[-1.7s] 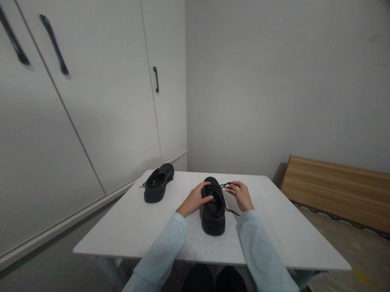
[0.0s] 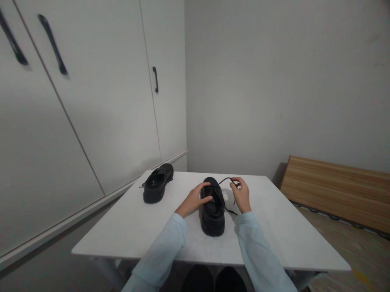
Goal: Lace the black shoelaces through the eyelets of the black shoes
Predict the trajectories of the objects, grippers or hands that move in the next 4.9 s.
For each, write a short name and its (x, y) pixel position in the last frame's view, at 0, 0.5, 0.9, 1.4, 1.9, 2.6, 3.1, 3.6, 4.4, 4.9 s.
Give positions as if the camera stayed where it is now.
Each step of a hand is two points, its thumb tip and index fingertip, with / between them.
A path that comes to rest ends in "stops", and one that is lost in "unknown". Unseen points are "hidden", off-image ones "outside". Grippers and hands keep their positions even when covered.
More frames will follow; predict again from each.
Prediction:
black shoelace: (222, 185) (212, 188) (211, 189) (211, 188) (211, 188) (210, 188) (209, 188) stops
left hand: (212, 198)/(211, 185) (205, 189)/(206, 186) (207, 190)/(207, 189) (206, 189)/(206, 190) (207, 189)/(206, 188) (206, 187)/(206, 188) (205, 188)/(205, 187) (205, 187)/(205, 188) (205, 186)/(201, 181) (203, 185)/(201, 180)
right hand: (231, 183)/(231, 179) (213, 197)/(214, 182) stops

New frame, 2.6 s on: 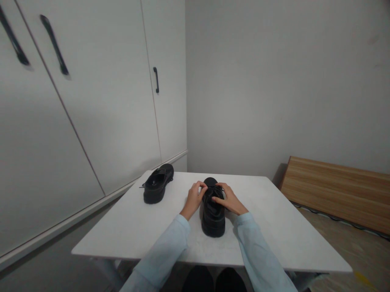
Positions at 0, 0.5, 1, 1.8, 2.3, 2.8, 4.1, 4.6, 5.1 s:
black shoelace: (211, 189) (210, 188) (210, 188) (208, 187) (208, 187) (207, 187) (205, 187) (203, 185) (202, 185)
left hand: (206, 188)/(206, 189) (205, 188)/(205, 187) (206, 188)/(206, 188) (205, 187)/(202, 181) (204, 185)/(201, 180) (204, 186)/(203, 184) (201, 189)/(200, 186) (197, 183)/(193, 180) (197, 181)/(195, 179)

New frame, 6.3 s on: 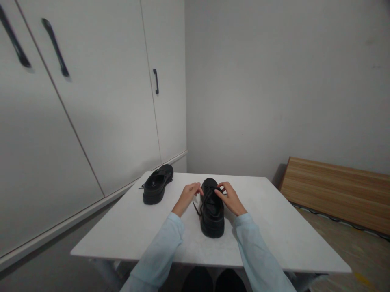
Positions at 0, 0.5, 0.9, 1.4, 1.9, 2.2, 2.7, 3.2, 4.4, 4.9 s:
black shoelace: (212, 190) (216, 190) (218, 191) stops
left hand: (200, 183)/(203, 195) (206, 193)/(208, 185) (207, 193)/(208, 185) (207, 193)/(209, 186) (207, 193)/(209, 186) (206, 193)/(208, 186) (205, 189)/(208, 186) (204, 187)/(208, 184) (210, 198)/(208, 184) (210, 199)/(208, 185)

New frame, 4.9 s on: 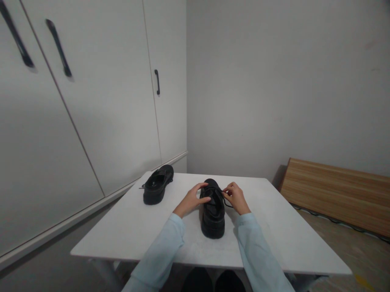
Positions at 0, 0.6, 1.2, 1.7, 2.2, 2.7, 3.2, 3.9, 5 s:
black shoelace: (222, 191) (223, 190) (223, 190) (225, 190) (227, 190) (228, 189) (221, 192) (221, 192) (213, 189)
left hand: (210, 199)/(209, 185) (210, 199)/(209, 185) (210, 199)/(208, 185) (210, 199)/(208, 185) (210, 199)/(209, 185) (210, 199)/(209, 185) (210, 198)/(209, 186) (202, 188)/(203, 188) (204, 188)/(204, 189)
right hand: (223, 192)/(223, 194) (226, 186)/(228, 186) (231, 182)/(231, 183) (232, 183)/(233, 182) (231, 184)/(231, 184) (240, 185)/(238, 184) (230, 187)/(230, 182) (215, 196)/(217, 185) (215, 197)/(217, 184)

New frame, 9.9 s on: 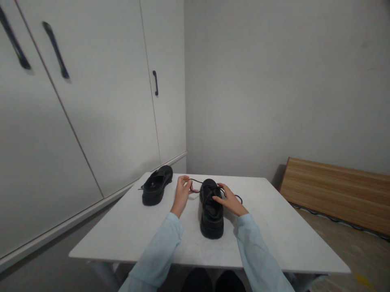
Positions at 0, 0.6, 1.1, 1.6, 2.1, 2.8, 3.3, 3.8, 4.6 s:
black shoelace: (201, 186) (200, 186) (201, 183) (210, 188) (212, 192) (228, 188) (230, 189) (219, 190) (216, 189)
left hand: (191, 180)/(188, 179) (190, 180)/(187, 178) (191, 181)/(194, 179) (204, 188)/(204, 187) (210, 194)/(208, 192) (201, 188)/(203, 186) stops
right hand: (214, 197)/(216, 184) (214, 197)/(216, 185) (214, 196)/(215, 183) (213, 193)/(211, 186) (213, 193)/(213, 193) (241, 180)/(245, 183) (243, 183)/(246, 183) (218, 189)/(220, 185) (213, 193)/(215, 184)

